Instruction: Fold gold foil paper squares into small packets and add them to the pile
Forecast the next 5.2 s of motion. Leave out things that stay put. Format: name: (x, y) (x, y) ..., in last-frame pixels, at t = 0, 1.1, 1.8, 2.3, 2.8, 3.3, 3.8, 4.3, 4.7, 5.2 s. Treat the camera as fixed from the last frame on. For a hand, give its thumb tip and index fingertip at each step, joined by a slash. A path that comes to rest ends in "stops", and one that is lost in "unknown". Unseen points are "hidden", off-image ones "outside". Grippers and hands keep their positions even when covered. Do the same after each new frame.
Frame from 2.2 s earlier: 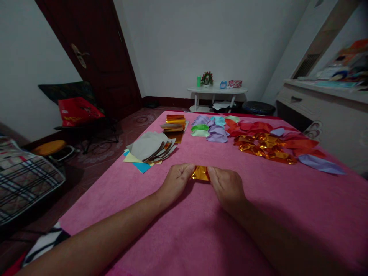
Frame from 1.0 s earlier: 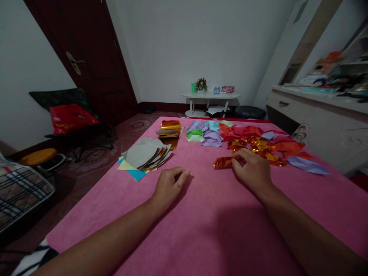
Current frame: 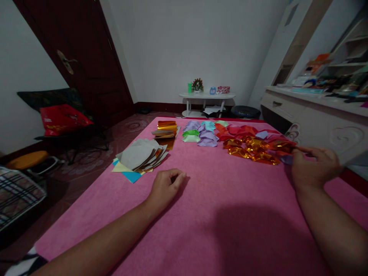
folded gold foil packet: (284, 146) (262, 156) (268, 162) stops
gold foil sheet with gray backing: (136, 153) (136, 153) (136, 153) (137, 150) (147, 146) (182, 173) (190, 176) (189, 172) (191, 176) (201, 171)
left hand: (185, 175)/(185, 184) (182, 170)/(184, 173) (149, 163)/(148, 153) (146, 160)/(145, 158) (157, 150)/(158, 152) (202, 215)/(202, 180) (192, 186)/(194, 181) (187, 183)/(187, 176) (189, 180)/(191, 175) (196, 159)/(196, 162)
right hand: (300, 152)/(297, 143) (262, 159)/(252, 152) (230, 166)/(225, 169) (230, 167)/(224, 169) (224, 167)/(219, 164) (207, 185)/(200, 187) (205, 182)/(200, 183) (199, 169)/(203, 166) (202, 163)/(204, 160) (207, 159)/(205, 157)

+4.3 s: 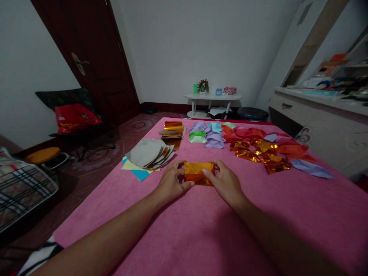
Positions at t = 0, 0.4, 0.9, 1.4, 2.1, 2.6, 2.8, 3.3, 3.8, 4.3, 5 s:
gold foil sheet with gray backing: (199, 173) (202, 178) (211, 175) (210, 189) (209, 193) (212, 210) (208, 212) (216, 177) (213, 192) (209, 188) (213, 202)
left hand: (194, 184)/(194, 177) (196, 181)/(198, 176) (203, 161)/(203, 163) (205, 165)/(202, 162) (203, 164)/(199, 159) (205, 165)/(203, 173) (201, 162)/(193, 173) (209, 167)/(198, 155) (205, 166)/(203, 162) (198, 160)/(198, 160) (202, 165)/(200, 174)
right hand: (206, 171)/(210, 167) (209, 165)/(211, 162) (214, 160)/(212, 159) (213, 167)/(213, 159) (213, 167)/(212, 165) (210, 171)/(208, 173) (207, 173)/(207, 177) (220, 162)/(217, 165) (204, 175)/(205, 170) (215, 164)/(217, 169) (213, 165)/(213, 164)

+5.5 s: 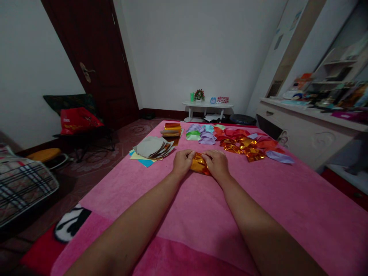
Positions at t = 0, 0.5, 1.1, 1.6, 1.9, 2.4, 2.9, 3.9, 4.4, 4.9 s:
gold foil sheet with gray backing: (200, 164) (204, 154) (205, 152) (194, 159) (194, 159) (194, 156) (200, 154) (200, 156) stops
left hand: (195, 153)/(194, 160) (191, 146)/(193, 155) (200, 156)/(200, 152) (190, 155)/(187, 152) unknown
right hand: (203, 155)/(201, 157) (214, 151)/(211, 154) (215, 151)/(213, 154) (207, 154)/(205, 156) (206, 154)/(204, 156) (209, 149)/(207, 152) (210, 153)/(210, 146) (204, 156)/(206, 147) stops

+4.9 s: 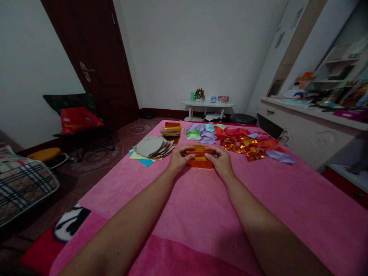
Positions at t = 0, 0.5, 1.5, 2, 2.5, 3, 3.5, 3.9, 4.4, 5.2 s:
gold foil sheet with gray backing: (200, 157) (199, 159) (198, 166) (192, 163) (192, 162) (211, 149) (203, 168) (203, 166) (205, 162) (204, 155)
left hand: (197, 156)/(195, 149) (195, 153)/(193, 152) (195, 153)/(195, 156) (185, 146)/(185, 153) unknown
right hand: (205, 154)/(206, 149) (207, 152)/(208, 154) (198, 158)/(198, 161) (198, 157)/(198, 160) (196, 157)/(194, 152) (210, 150)/(212, 157) (202, 157)/(205, 160) (204, 154)/(207, 158) (211, 149)/(211, 156) (213, 149)/(211, 154)

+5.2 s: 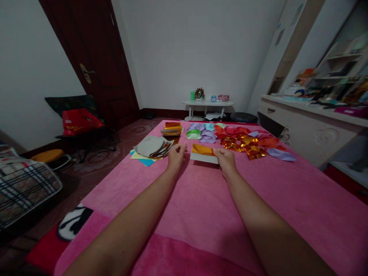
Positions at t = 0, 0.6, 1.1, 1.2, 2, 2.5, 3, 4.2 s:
gold foil sheet with gray backing: (205, 154) (197, 156) (198, 165) (197, 163) (196, 159) stops
left hand: (187, 144)/(187, 150) (192, 150)/(190, 152) (195, 155)/(193, 157) (191, 152)/(190, 155) (189, 151)/(189, 153) stops
right hand: (213, 148)/(211, 153) (217, 145)/(214, 150) (202, 156)/(203, 160) (204, 155)/(206, 160) (208, 150)/(208, 158) (207, 153)/(207, 156) (207, 154)/(205, 154) (207, 154)/(205, 154)

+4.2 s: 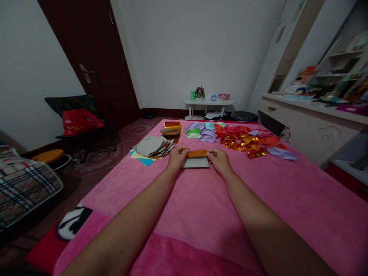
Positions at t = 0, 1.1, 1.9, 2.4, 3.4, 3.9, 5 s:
left hand: (188, 151)/(189, 150) (188, 150)/(189, 150) (188, 151)/(190, 150) (188, 150)/(189, 150) (188, 151)/(189, 150) (188, 149)/(189, 148) (195, 153)/(196, 151)

